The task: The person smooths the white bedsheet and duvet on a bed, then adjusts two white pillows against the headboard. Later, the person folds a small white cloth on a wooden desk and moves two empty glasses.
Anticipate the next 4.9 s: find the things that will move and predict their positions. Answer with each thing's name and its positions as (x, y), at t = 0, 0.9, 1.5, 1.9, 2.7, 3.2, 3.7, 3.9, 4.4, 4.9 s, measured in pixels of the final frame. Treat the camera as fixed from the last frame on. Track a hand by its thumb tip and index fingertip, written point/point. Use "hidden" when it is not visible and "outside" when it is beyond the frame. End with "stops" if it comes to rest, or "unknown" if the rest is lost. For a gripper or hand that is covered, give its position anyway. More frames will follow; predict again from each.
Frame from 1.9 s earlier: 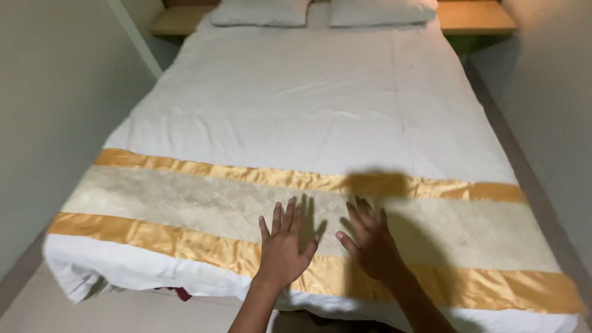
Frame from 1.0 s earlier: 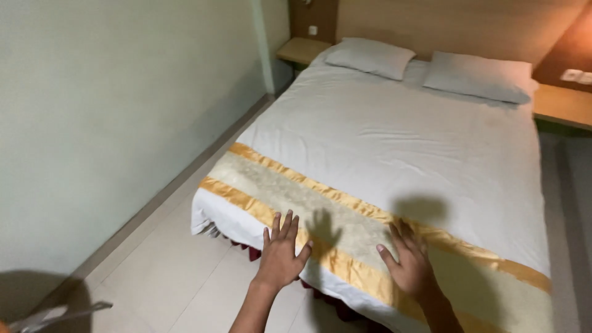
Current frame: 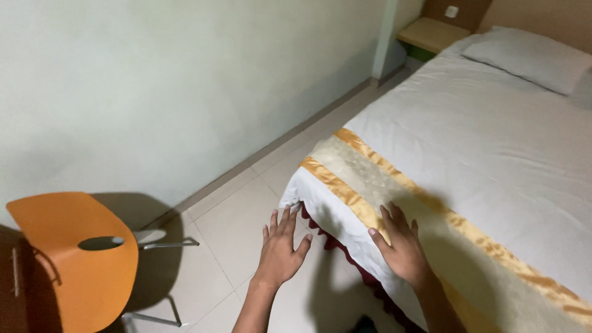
left hand: (309, 237)/(292, 211) (312, 154)/(295, 141) (280, 115)/(270, 103) (252, 93)/(245, 82) (255, 66)/(252, 57) (275, 47)/(274, 38) (286, 43)/(288, 35) (291, 37)/(294, 29) (303, 28)/(309, 21) (341, 19)/(346, 13)
right hand: (372, 229)/(385, 205) (360, 147)/(365, 131) (323, 114)/(330, 100) (292, 95)/(301, 83) (290, 69)/(298, 59) (304, 56)/(315, 49) (309, 46)/(321, 43) (311, 43)/(323, 39) (322, 37)/(335, 35) (359, 31)/(373, 28)

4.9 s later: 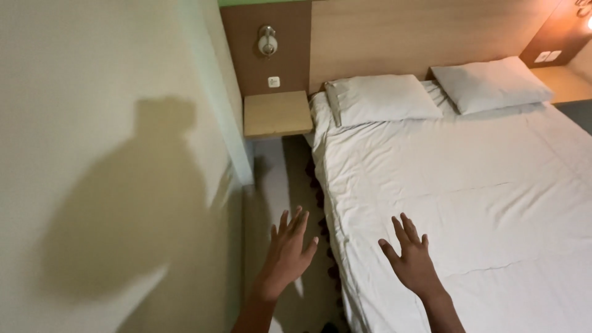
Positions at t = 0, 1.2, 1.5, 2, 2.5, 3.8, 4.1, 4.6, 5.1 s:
left hand: (315, 239)/(304, 211) (324, 137)/(326, 123) (325, 124)/(330, 111) (347, 110)/(354, 99) (354, 104)/(366, 96) (322, 115)/(340, 110) (320, 123)/(337, 118) (324, 135)/(339, 128) (340, 176)/(353, 170)
right hand: (381, 243)/(395, 219) (351, 152)/(370, 143) (357, 143)/(377, 136) (372, 129)/(392, 123) (372, 128)/(396, 127) (327, 137)/(349, 140) (327, 146)/(352, 150) (336, 160)/(361, 164) (347, 192)/(368, 196)

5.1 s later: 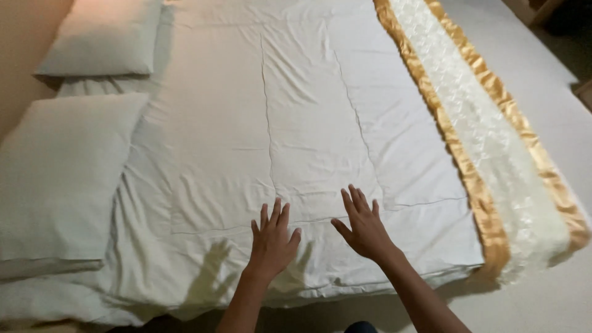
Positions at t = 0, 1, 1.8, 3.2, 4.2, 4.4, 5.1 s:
white duvet: (268, 120) (273, 145) (268, 143) (269, 138) (277, 146) (275, 150) (274, 165)
left hand: (299, 230)/(284, 204) (302, 220)/(287, 199) (293, 221)/(280, 200) (287, 219)/(271, 198) (351, 239)/(341, 214) (350, 248)/(340, 222) (309, 297)/(308, 266)
right hand: (333, 221)/(345, 190) (316, 213)/(326, 192) (307, 209)/(319, 188) (306, 211)/(312, 189) (362, 223)/(369, 203) (361, 229)/(369, 207) (337, 287)/(332, 256)

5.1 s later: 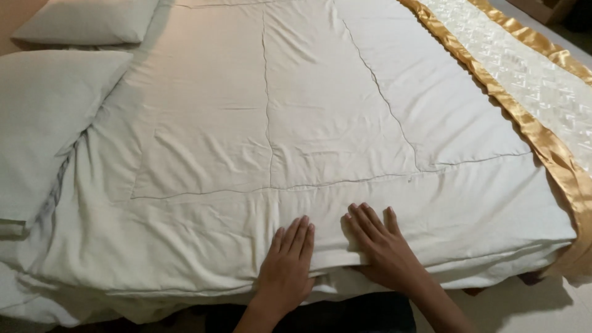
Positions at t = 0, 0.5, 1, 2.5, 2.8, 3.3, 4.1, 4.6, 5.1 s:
white duvet: (267, 93) (268, 88) (258, 91) (251, 83) (254, 83) (252, 87) (243, 84) (257, 84) (268, 87)
left hand: (312, 275)/(310, 225) (303, 259)/(303, 230) (301, 258)/(289, 223) (254, 189)/(250, 170) (255, 191)/(253, 184) (249, 195)/(245, 180) (240, 213)/(219, 185) (265, 209)/(242, 178) (356, 211)/(337, 176)
right hand: (353, 264)/(345, 213) (376, 258)/(347, 226) (337, 259)/(338, 210) (297, 182)/(296, 165) (299, 183)/(300, 168) (296, 188)/(300, 169) (271, 207)/(273, 177) (323, 196)/(317, 173) (368, 196)/(377, 169)

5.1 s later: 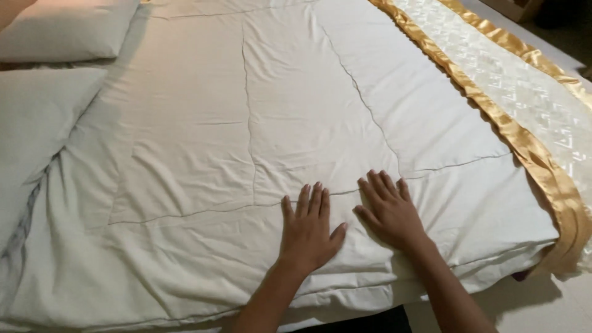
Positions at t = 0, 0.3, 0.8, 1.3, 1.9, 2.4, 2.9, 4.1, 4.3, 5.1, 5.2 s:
white duvet: (249, 102) (254, 97) (244, 100) (226, 98) (202, 99) (181, 105) (168, 111) (182, 111) (191, 108) (217, 99) (219, 99)
left hand: (345, 225)/(324, 189) (345, 228)/(325, 193) (293, 213)/(278, 184) (196, 221)/(176, 197) (187, 231)/(166, 207) (100, 243)/(67, 227) (92, 251)/(69, 236) (3, 290)/(6, 276) (22, 275)/(15, 262) (230, 205)/(217, 180) (231, 204)/(217, 180)
right hand: (357, 208)/(363, 179) (359, 212)/(367, 181) (335, 212)/(342, 179) (217, 224)/(218, 190) (201, 232)/(205, 198) (100, 247)/(105, 214) (104, 253)/(105, 218) (88, 284)/(98, 238) (143, 248)/(144, 207) (247, 201)/(256, 172) (247, 203)/(257, 174)

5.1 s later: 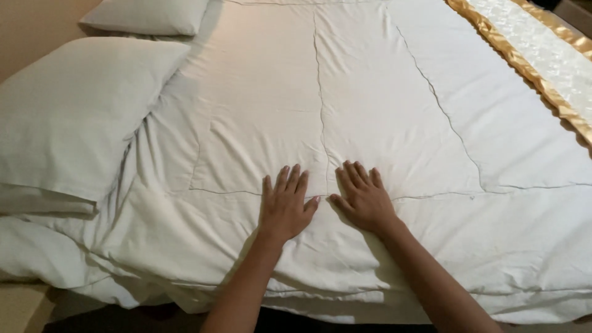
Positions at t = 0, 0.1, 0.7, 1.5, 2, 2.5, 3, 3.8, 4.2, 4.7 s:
white duvet: (320, 88) (322, 88) (334, 99) (362, 91) (369, 99) (377, 110) (394, 115) (384, 109) (377, 113) (360, 95)
left hand: (316, 198)/(303, 170) (317, 197)/(304, 170) (329, 200)/(312, 170) (414, 217)/(396, 182) (433, 222)/(410, 186) (509, 245)/(489, 204) (536, 300)/(501, 224) (508, 279)/(507, 244) (433, 212)/(419, 178) (393, 204)/(375, 172)
right hand: (332, 197)/(342, 168) (333, 199)/(344, 170) (351, 200)/(359, 170) (426, 206)/(438, 179) (447, 212)/(456, 184) (509, 223)/(522, 195) (521, 309)/(526, 226) (519, 274)/(508, 240) (483, 239)/(485, 200) (420, 200)/(427, 173)

